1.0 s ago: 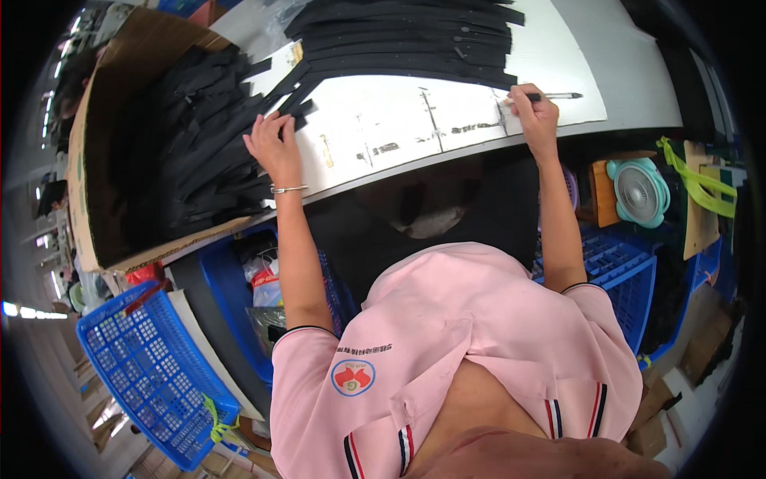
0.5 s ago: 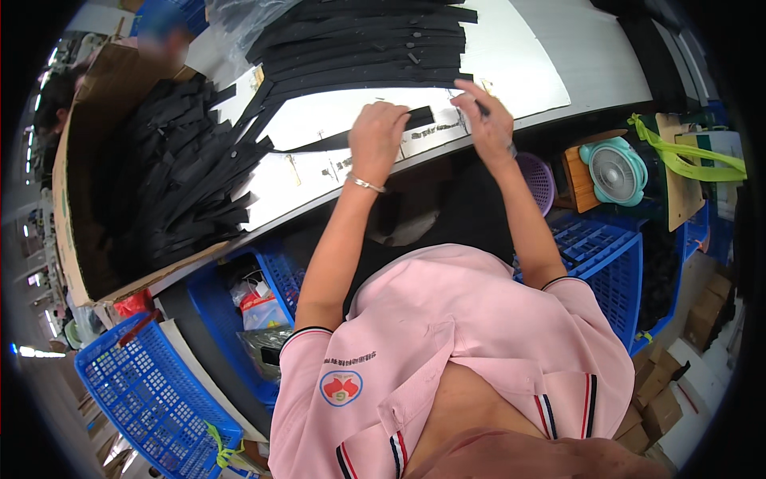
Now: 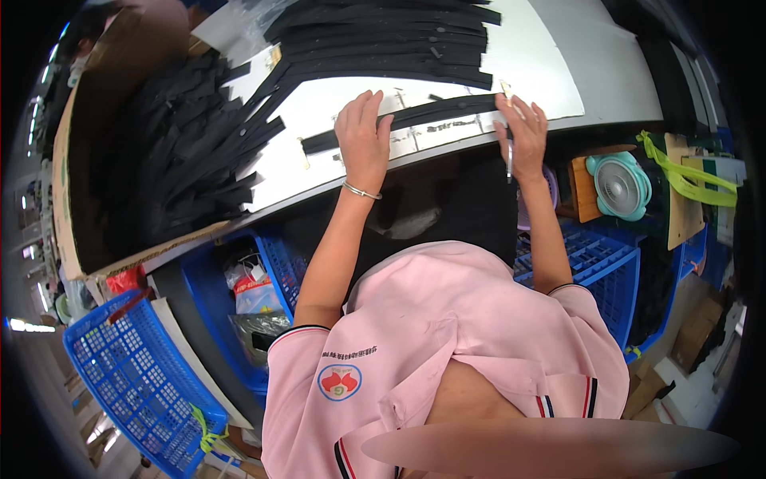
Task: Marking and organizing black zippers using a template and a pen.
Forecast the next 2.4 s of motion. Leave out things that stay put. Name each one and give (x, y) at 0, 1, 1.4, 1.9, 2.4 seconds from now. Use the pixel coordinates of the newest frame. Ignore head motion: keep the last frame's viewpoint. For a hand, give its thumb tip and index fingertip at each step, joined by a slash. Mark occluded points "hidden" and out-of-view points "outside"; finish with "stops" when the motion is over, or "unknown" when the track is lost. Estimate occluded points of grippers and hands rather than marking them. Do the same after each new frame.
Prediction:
marking pen with black grip: (509, 150) (413, 114) (382, 113) stops
left hand: (387, 119)/(379, 95) (364, 162)/(342, 136) unknown
right hand: (497, 121)/(499, 102) (375, 118)/(372, 113) (352, 123)/(359, 126) (352, 131)/(356, 131) (354, 132)/(359, 138)

